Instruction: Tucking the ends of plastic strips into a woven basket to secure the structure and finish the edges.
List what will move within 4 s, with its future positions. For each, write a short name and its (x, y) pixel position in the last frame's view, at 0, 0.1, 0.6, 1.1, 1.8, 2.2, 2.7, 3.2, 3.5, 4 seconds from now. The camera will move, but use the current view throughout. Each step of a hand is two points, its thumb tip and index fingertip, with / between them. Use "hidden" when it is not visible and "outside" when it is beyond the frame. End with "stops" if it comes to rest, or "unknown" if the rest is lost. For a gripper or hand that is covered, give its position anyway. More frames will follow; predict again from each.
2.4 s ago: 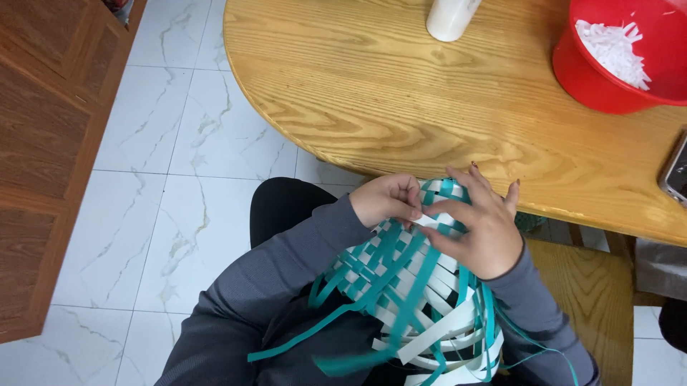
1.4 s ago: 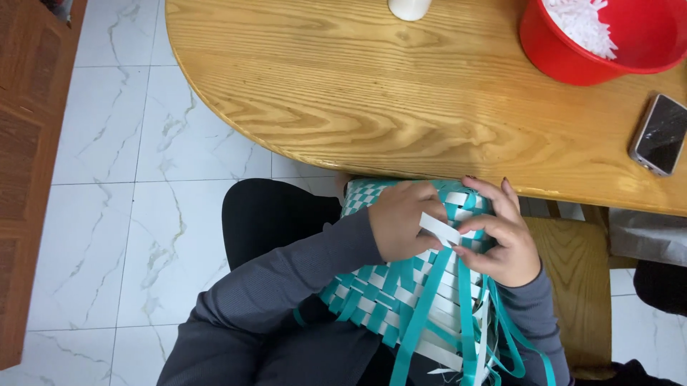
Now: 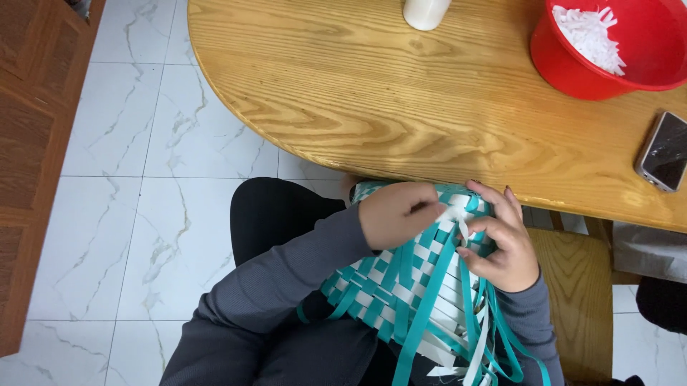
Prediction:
teal and white woven basket: (410, 268) (411, 269) (413, 273) (406, 272) (407, 273) (408, 278) (409, 274) (411, 274) (414, 282) (419, 281)
left hand: (440, 206)/(433, 219) (434, 195)/(428, 220) (434, 230)/(433, 229) (426, 226)/(413, 230) (429, 228)/(432, 217) (442, 242)/(441, 234) (447, 241)/(428, 219) (429, 211)/(429, 190) (441, 251)/(432, 246) (448, 259)/(434, 254)
right hand: (460, 247)/(466, 241) (459, 247)/(465, 240) (454, 243)/(461, 235) (451, 244)/(459, 235) (446, 245)/(452, 236) (446, 247)/(455, 239) (450, 246)/(459, 238) (457, 246)/(464, 237) (455, 246)/(462, 238) (446, 246)/(449, 234)

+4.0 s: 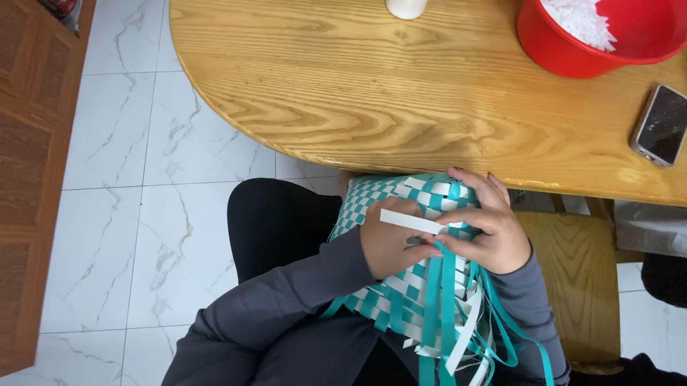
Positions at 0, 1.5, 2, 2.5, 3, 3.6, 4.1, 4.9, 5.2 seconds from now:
teal and white woven basket: (410, 273) (406, 260) (401, 260) (402, 260) (403, 261) (403, 260) (404, 261) (411, 265) (412, 264)
left hand: (438, 250)/(424, 245) (445, 226)/(450, 223) (454, 231)/(456, 228) (448, 231)/(446, 230) (446, 234)/(445, 235) (458, 235)/(446, 232) (447, 219)/(443, 211) (426, 234)/(420, 218) (427, 234)/(409, 218)
right hand: (436, 236)/(437, 224) (475, 212)/(445, 219) (501, 228)/(456, 212) (472, 214)/(447, 224) (476, 212)/(446, 219) (481, 214)/(452, 200) (454, 225)/(468, 234) (454, 221)/(459, 242) (443, 222)/(452, 237)

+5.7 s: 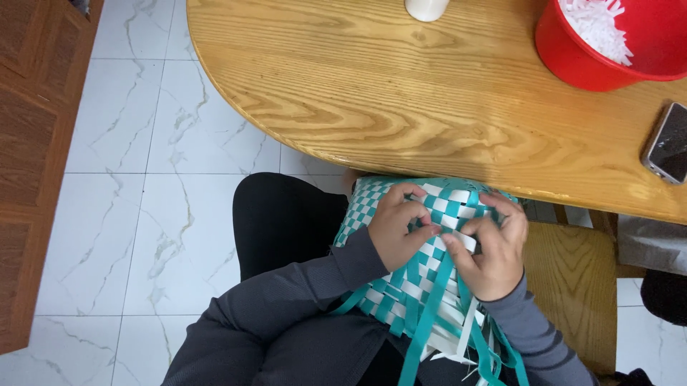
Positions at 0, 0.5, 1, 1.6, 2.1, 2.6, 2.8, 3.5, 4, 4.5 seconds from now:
teal and white woven basket: (423, 268) (411, 261) (411, 262) (409, 263) (401, 263) (394, 249) (388, 252) (380, 260) (392, 250) (421, 262)
left hand: (438, 225)/(421, 226) (390, 199)/(383, 203) (397, 197)/(383, 208) (394, 196)/(386, 211) (380, 177)/(373, 173) (364, 162)/(341, 162) (352, 159)/(329, 163) (347, 189)/(341, 201) (338, 188)/(337, 196) (371, 196)/(362, 207)
right hand: (445, 234)/(467, 238) (426, 247)/(435, 211) (423, 227)/(423, 213) (437, 181)/(430, 164) (406, 186)/(410, 172) (387, 173)/(380, 164) (371, 170)/(372, 164) (364, 186)/(374, 169) (409, 210)/(430, 158) (464, 230)/(504, 174)

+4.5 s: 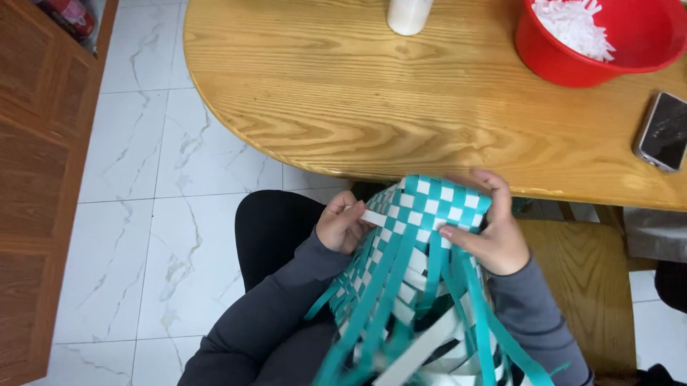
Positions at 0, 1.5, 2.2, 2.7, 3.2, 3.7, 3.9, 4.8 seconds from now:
teal and white woven basket: (413, 263) (417, 276) (417, 273) (420, 276) (425, 271) (426, 268) (431, 266) (431, 274)
left hand: (362, 202)/(355, 214) (377, 211)/(367, 218) (372, 207)/(363, 213) (383, 210)/(372, 217) (382, 206)/(372, 214) (383, 207)/(372, 215) (382, 205)/(371, 214) (383, 213)/(374, 219)
right hand: (451, 228)/(484, 171) (430, 231)/(403, 194) (436, 242)/(419, 212) (445, 232)/(407, 195) (443, 261)/(442, 231) (521, 202)/(481, 213) (537, 233)/(507, 245) (442, 288)/(436, 210)

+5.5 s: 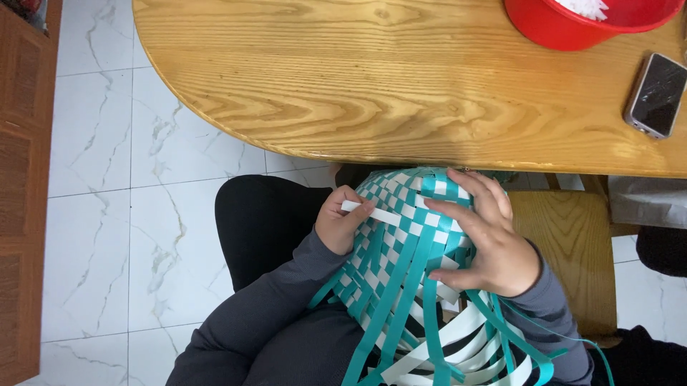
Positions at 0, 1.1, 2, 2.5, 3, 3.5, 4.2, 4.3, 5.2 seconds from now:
left hand: (373, 203)/(362, 210) (371, 202)/(361, 209) (392, 208)/(398, 196) (392, 190)/(395, 193) (412, 204)/(414, 197) (419, 209)/(410, 209) (418, 217)/(412, 207) (414, 214)/(402, 208) (413, 203)/(419, 203)
right hand: (429, 280)/(427, 206) (426, 278)/(420, 253) (418, 239)/(416, 213) (436, 220)/(430, 201) (442, 207)/(430, 195) (444, 201)/(428, 188) (422, 212)/(430, 199) (425, 207)/(433, 197) (432, 192)/(423, 187)

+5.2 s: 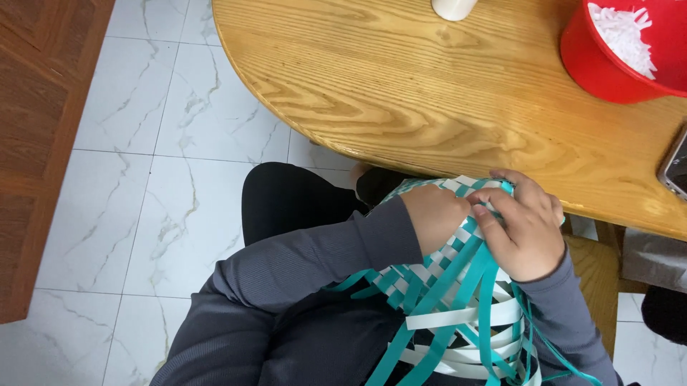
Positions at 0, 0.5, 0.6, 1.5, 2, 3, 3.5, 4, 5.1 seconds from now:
teal and white woven basket: (445, 268) (442, 262) (443, 262) (489, 243) (484, 245) (478, 247) (465, 256) (475, 246) (470, 247)
left hand: (454, 216)/(459, 217) (443, 220)/(448, 217) (445, 216)/(443, 213) (527, 208)/(526, 207) (519, 207)/(519, 203) (507, 209)/(500, 199) (487, 214)/(490, 212) (516, 220)/(503, 205) (500, 210)/(496, 207)
right hand: (481, 207)/(471, 201) (464, 229)/(469, 213) (466, 231)/(472, 211) (517, 223)/(556, 179) (518, 222)/(557, 177) (516, 227)/(553, 180) (520, 216)/(556, 175) (515, 219)/(552, 168) (511, 220)/(548, 173)

